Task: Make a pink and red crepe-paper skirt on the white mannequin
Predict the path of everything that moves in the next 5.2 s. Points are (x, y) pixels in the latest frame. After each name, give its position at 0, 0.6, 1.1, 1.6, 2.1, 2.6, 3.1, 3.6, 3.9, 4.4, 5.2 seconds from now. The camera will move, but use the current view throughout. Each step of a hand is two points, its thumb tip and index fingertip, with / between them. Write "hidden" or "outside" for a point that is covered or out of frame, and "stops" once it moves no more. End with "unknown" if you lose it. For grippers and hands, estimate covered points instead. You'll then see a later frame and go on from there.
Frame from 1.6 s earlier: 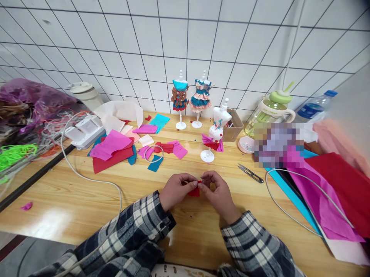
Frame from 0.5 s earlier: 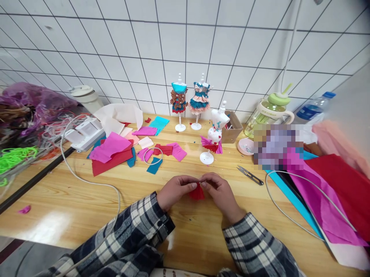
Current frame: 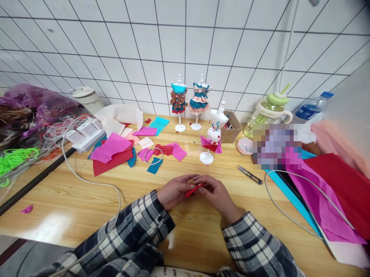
pleated red crepe-paper piece: (194, 190) (198, 188) (200, 187) (215, 178) (249, 160) (202, 156) (201, 155) (200, 159) (203, 158) (205, 161) (205, 153)
white mannequin with pink and red skirt: (214, 135) (214, 135) (214, 135) (214, 135) (207, 140) (194, 145) (197, 144) (198, 145) (198, 144) (201, 146) (201, 144)
left hand: (198, 186)/(201, 176) (199, 183)/(197, 186) (200, 183)/(199, 187) (205, 166)/(199, 158) (203, 165)/(203, 168) (193, 174)/(194, 176) (193, 177)/(196, 177) (192, 177)/(195, 178) (192, 177)/(195, 179) (193, 180)/(197, 181) (196, 177)/(199, 181)
right hand: (198, 188)/(196, 182) (200, 184)/(197, 180) (201, 182)/(199, 180) (218, 174)/(215, 173) (252, 152)/(245, 150) (207, 148)/(203, 148) (204, 149)/(201, 148) (202, 152)/(201, 152) (202, 151)/(203, 150) (204, 154)/(198, 151) (198, 160)/(194, 150)

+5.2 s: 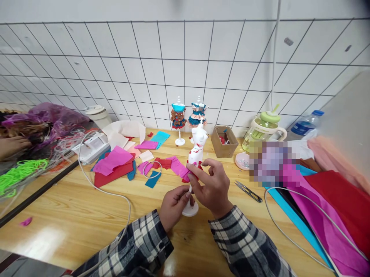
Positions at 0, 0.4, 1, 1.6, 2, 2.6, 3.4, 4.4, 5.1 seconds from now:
pleated red crepe-paper piece: (198, 170) (198, 178) (200, 171) (189, 165) (200, 159) stops
white mannequin with pink and red skirt: (196, 160) (198, 161) (198, 160) (186, 154) (202, 148) stops
left hand: (192, 193)/(195, 197) (191, 195)/(195, 196) (191, 194)/(194, 197) (189, 182)/(189, 181) (199, 166)/(200, 166) (186, 180)/(187, 167) (171, 177)/(174, 172) (165, 168)/(165, 167) (163, 172)/(169, 166)
right hand: (192, 176)/(188, 166) (202, 170)/(200, 165) (196, 181)/(191, 173) (214, 181)/(209, 172) (210, 189)/(204, 181) (262, 167)/(294, 171) (253, 163)/(282, 164) (239, 191)/(239, 181) (226, 194)/(222, 187)

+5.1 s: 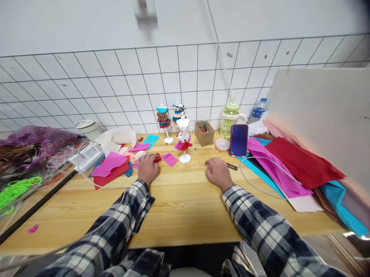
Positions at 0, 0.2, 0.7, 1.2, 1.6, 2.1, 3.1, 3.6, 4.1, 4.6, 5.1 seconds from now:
small pink crepe-paper strip: (170, 159) (170, 159) (182, 178) (189, 175) (188, 180) (186, 170) (184, 170) (186, 169) stops
left hand: (157, 163)/(161, 158) (171, 166)/(172, 163) (179, 179)/(184, 175) (185, 176)/(189, 171) (184, 184)/(185, 179) (185, 177)/(186, 174) (186, 178)/(186, 175) (185, 177)/(186, 180) stops
right hand: (210, 169)/(207, 165) (209, 169)/(204, 165) (203, 172)/(197, 167) (192, 191)/(192, 189) (184, 165)/(183, 159) (187, 170)/(188, 168) (188, 177)/(189, 177) stops

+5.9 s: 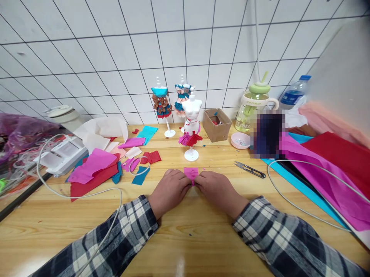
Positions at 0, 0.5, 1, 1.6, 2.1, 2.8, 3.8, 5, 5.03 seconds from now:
small pink crepe-paper strip: (191, 175) (191, 176) (191, 179) (193, 182) (192, 180) (194, 183) (193, 182) (193, 185) (193, 185)

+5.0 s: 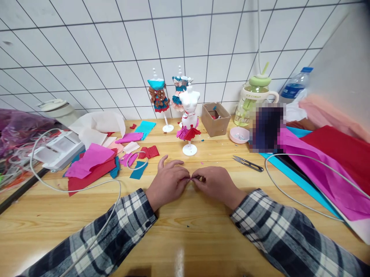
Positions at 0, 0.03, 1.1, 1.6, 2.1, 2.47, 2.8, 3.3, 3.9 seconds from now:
small pink crepe-paper strip: (191, 179) (191, 179) (187, 175) (189, 174) (191, 172) (192, 173) (193, 173) (190, 171) (192, 184)
left hand: (187, 179)/(191, 179) (188, 180)/(192, 179) (189, 176)/(191, 177) (190, 175)/(190, 178) (191, 175)/(191, 178) (191, 175)/(192, 177) (192, 176)/(194, 178) (189, 171)/(191, 172) (188, 183)/(194, 168)
right hand: (194, 180)/(193, 181) (194, 180)/(193, 181) (225, 160)/(222, 159) (217, 165)/(217, 167) (195, 173)/(191, 179) (192, 175)/(191, 177) (193, 173)/(193, 178) (193, 174)/(193, 174) (195, 185)/(193, 176)

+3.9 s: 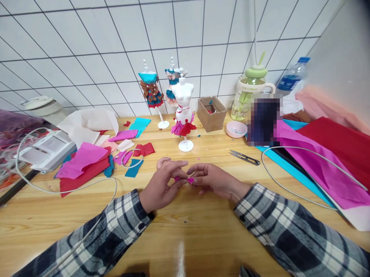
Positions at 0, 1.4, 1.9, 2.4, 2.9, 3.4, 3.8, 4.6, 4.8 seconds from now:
small pink crepe-paper strip: (187, 180) (184, 172) (183, 171) (185, 176) (186, 179) (190, 177) (189, 173) (189, 178) (188, 172)
left hand: (184, 179)/(189, 164) (186, 170)/(181, 153) (184, 171)/(183, 162) (188, 170)/(185, 157) (189, 173)/(186, 160) (191, 175)/(189, 169) (190, 172)/(189, 175) (190, 178)/(186, 165) (190, 173)/(187, 166)
right hand: (191, 181)/(189, 173) (188, 171)/(187, 166) (187, 172)/(187, 175) (187, 174)/(186, 169) (190, 172)/(189, 168) (191, 170)/(191, 172) (189, 172)/(190, 169) (192, 171)/(191, 166) (192, 169)/(194, 169)

